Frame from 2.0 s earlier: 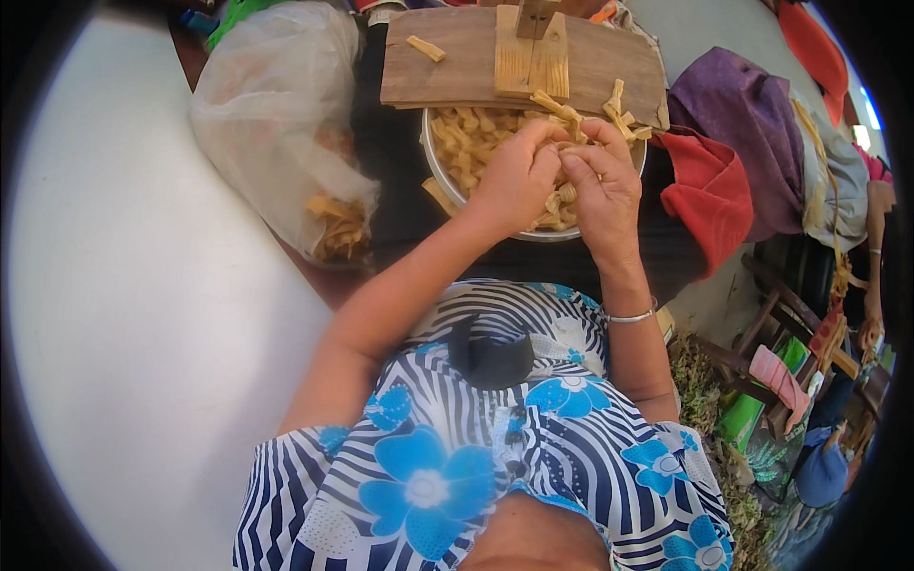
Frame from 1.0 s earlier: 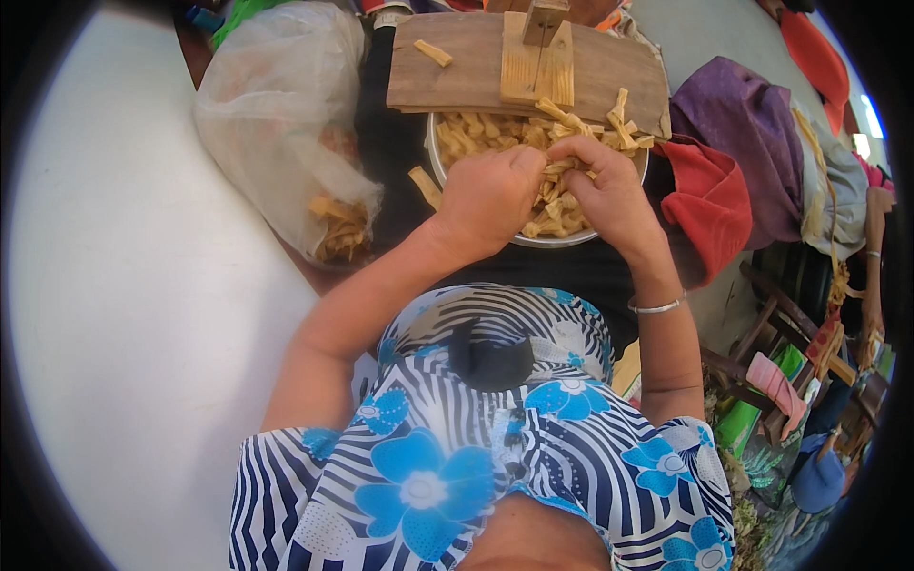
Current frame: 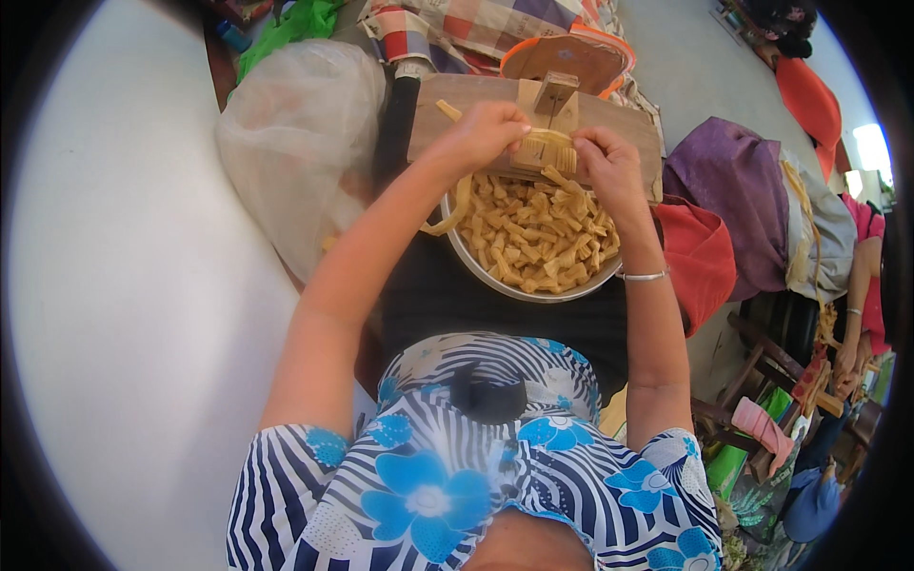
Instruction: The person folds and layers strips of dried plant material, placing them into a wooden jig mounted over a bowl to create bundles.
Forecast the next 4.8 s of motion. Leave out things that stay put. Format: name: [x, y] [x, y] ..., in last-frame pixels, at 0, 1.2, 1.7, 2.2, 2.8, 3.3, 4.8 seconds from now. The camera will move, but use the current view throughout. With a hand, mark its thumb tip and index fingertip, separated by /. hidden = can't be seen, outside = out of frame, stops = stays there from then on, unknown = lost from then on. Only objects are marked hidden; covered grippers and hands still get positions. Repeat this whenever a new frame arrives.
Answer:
short pale yellow dried strip: [543, 136] [574, 208] [558, 232] [568, 219] [554, 240] [544, 245] [535, 249]
left hand: [526, 129]/[525, 137] [571, 234]/[581, 232] [540, 240]/[548, 226] [564, 227]/[562, 220] [533, 248]/[538, 241] [524, 252]/[515, 250] [529, 259]/[528, 253]
right hand: [578, 140]/[572, 140] [569, 206]/[564, 183] [552, 233]/[543, 236] [561, 235]/[557, 223] [580, 225]/[573, 211] [567, 255]/[574, 248] [553, 234]/[545, 229]

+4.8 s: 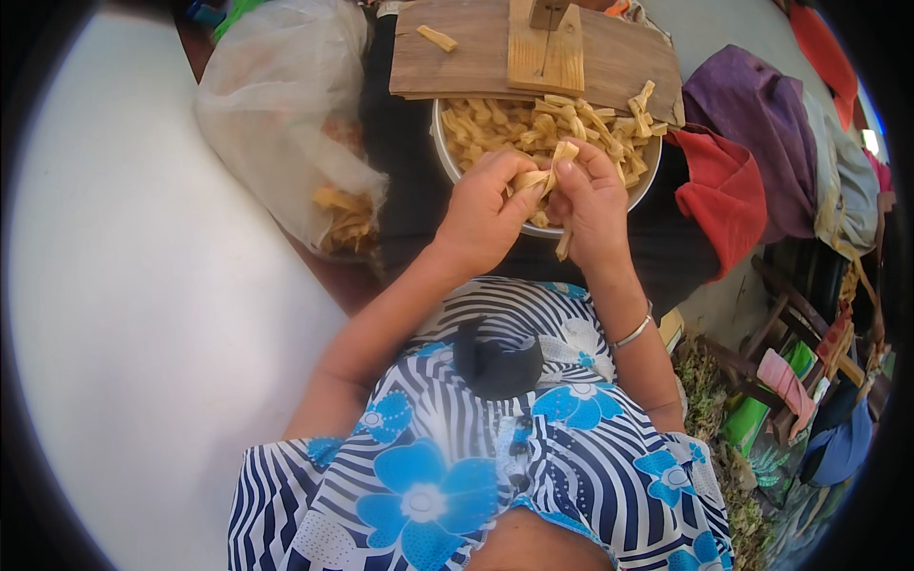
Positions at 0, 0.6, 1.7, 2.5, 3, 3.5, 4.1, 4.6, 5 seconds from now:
short pale yellow dried strip: [544, 177] [540, 164] [544, 174] [538, 172] [545, 173] [538, 117] [553, 53] [553, 66] [577, 105]
left hand: [538, 188]/[535, 181] [537, 170]/[542, 170] [550, 188]/[543, 190] [513, 173]/[497, 191] [528, 171]/[509, 183] [505, 120]/[506, 90] [528, 54]/[528, 55] [524, 54]/[519, 55] [560, 99]/[561, 91]
right hand: [564, 159]/[554, 154] [545, 179]/[533, 171] [560, 183]/[548, 164] [580, 187]/[576, 183] [568, 196]/[566, 187] [591, 151]/[592, 158] [582, 59]/[578, 65] [581, 67]/[587, 70] [593, 90]/[580, 110]

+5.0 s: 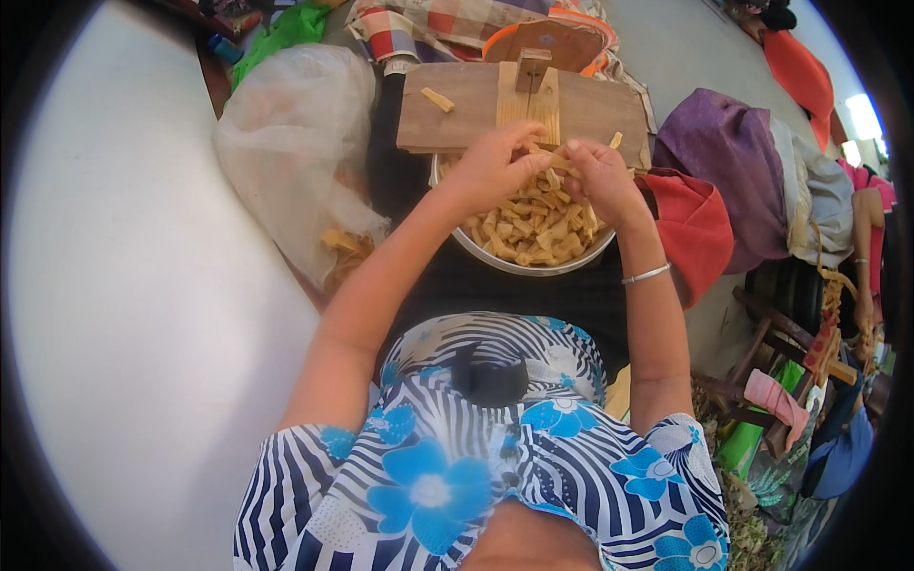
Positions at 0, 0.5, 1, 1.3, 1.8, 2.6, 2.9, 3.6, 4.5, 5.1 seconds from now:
short pale yellow dried strip: [554, 158] [540, 140] [530, 119] [534, 130] [544, 178] [557, 209] [538, 241] hidden hidden hidden
left hand: [538, 154]/[540, 146] [523, 134]/[524, 138] [514, 115]/[511, 114] [493, 110]/[490, 109] outside [574, 214]/[564, 200] [530, 245]/[532, 232] [530, 228]/[544, 186] [534, 214]/[541, 173] [501, 218]/[497, 181]
right hand: [568, 144]/[557, 162] [557, 142]/[552, 139] [550, 120]/[547, 119] [549, 129]/[552, 126] [551, 185]/[543, 167] [565, 231]/[563, 235] [557, 253]/[559, 241] [553, 228]/[568, 194] [546, 206]/[563, 171] [513, 214]/[521, 168]

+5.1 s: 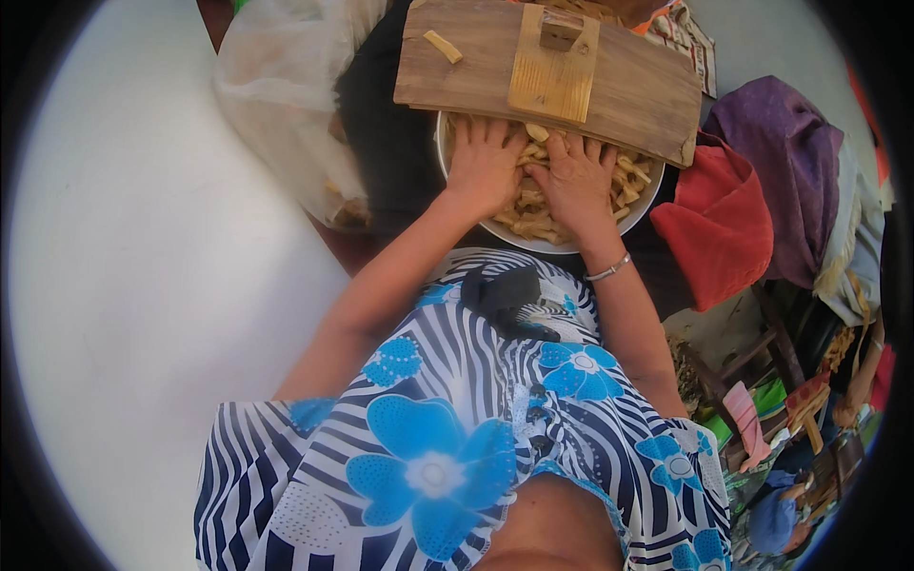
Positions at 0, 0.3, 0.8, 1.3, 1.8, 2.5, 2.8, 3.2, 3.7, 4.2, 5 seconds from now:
long pale yellow dried strip: hidden hidden hidden hidden hidden [517, 202] [484, 179] [400, 87] [424, 60] [435, 77] [438, 72]
left hand: [521, 170]/[523, 130] [517, 165]/[517, 128] [473, 163]/[466, 143] [367, 168]/[370, 173] [341, 175]/[330, 169] [239, 94]/[246, 78] [325, 136]/[316, 122] [592, 209]/[575, 213] [602, 168]/[582, 158] [621, 176]/[635, 166] [594, 155]/[593, 138]
right hand: [534, 171]/[550, 122] [535, 197]/[543, 149] [539, 179]/[534, 130] [554, 194]/[559, 157] [527, 194]/[539, 161] [664, 289]/[667, 278] [622, 283]/[632, 290] [643, 209]/[646, 198] [594, 198]/[601, 214] [622, 142]/[628, 110] [593, 153]/[585, 141]

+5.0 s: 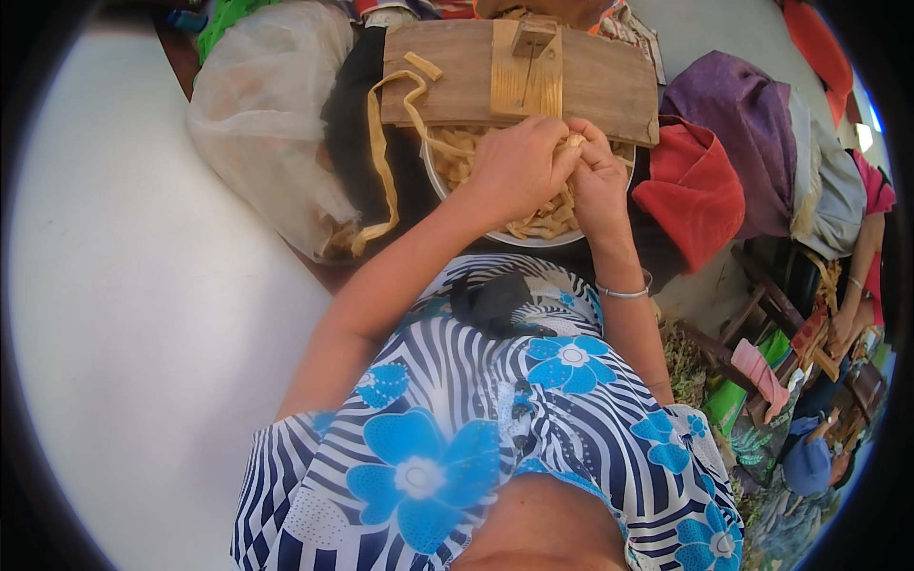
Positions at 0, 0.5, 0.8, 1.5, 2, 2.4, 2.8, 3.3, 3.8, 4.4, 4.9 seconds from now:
long pale yellow dried strip: [411, 97] [413, 120] [416, 114] [394, 96] [414, 108] [461, 206] [470, 133] [419, 227] [406, 157] [513, 101] [370, 159]
left hand: [567, 151]/[563, 136] [518, 165]/[512, 161] [541, 145]/[536, 140] [489, 79]/[484, 75] [521, 153]/[510, 157] [610, 169]/[622, 165] [535, 165]/[541, 156] [551, 168]/[548, 154] [501, 168]/[497, 166] [500, 100]/[501, 100] [498, 103]/[494, 105]
right hand: [564, 151]/[555, 141] [601, 133]/[592, 120] [569, 137]/[562, 139] [551, 100]/[550, 95] [540, 150]/[550, 158] [599, 141]/[590, 114] [560, 150]/[557, 155] [546, 169]/[536, 160] [601, 134]/[592, 113] [564, 99]/[558, 103] [547, 107]/[553, 101]

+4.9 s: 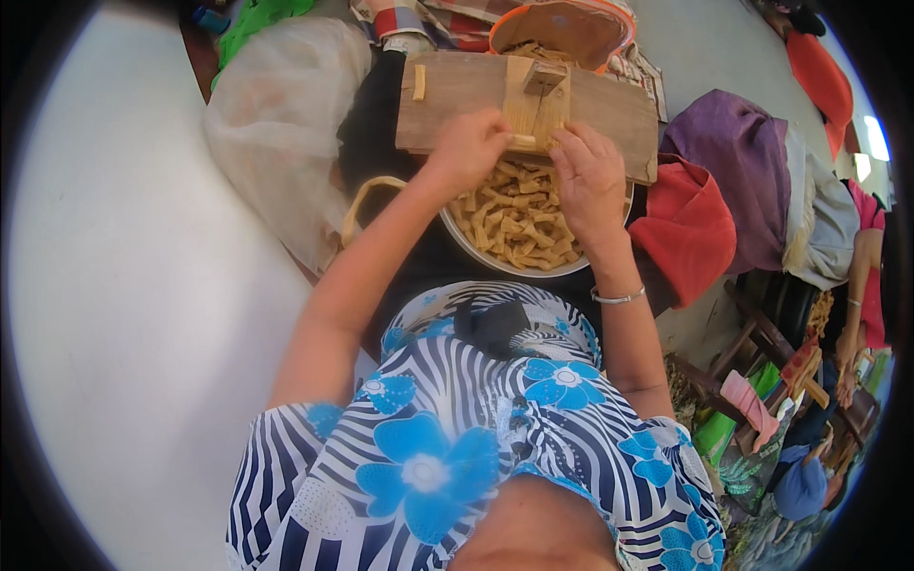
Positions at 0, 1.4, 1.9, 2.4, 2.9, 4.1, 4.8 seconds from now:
long pale yellow dried strip: [383, 181] [442, 222] [540, 198] [543, 156] [523, 134] [402, 209] [163, 224]
left hand: [508, 138]/[504, 139] [538, 205]/[545, 184] [530, 202]/[527, 208] [523, 158]/[521, 159] [510, 121]/[502, 116] [643, 174]/[637, 179] [131, 259]/[139, 233]
right hand: [554, 145]/[560, 139] [547, 189]/[524, 186] [575, 171]/[569, 163] [568, 154]/[559, 154] [561, 134]/[561, 133] [686, 227]/[634, 189] [731, 374]/[611, 328]

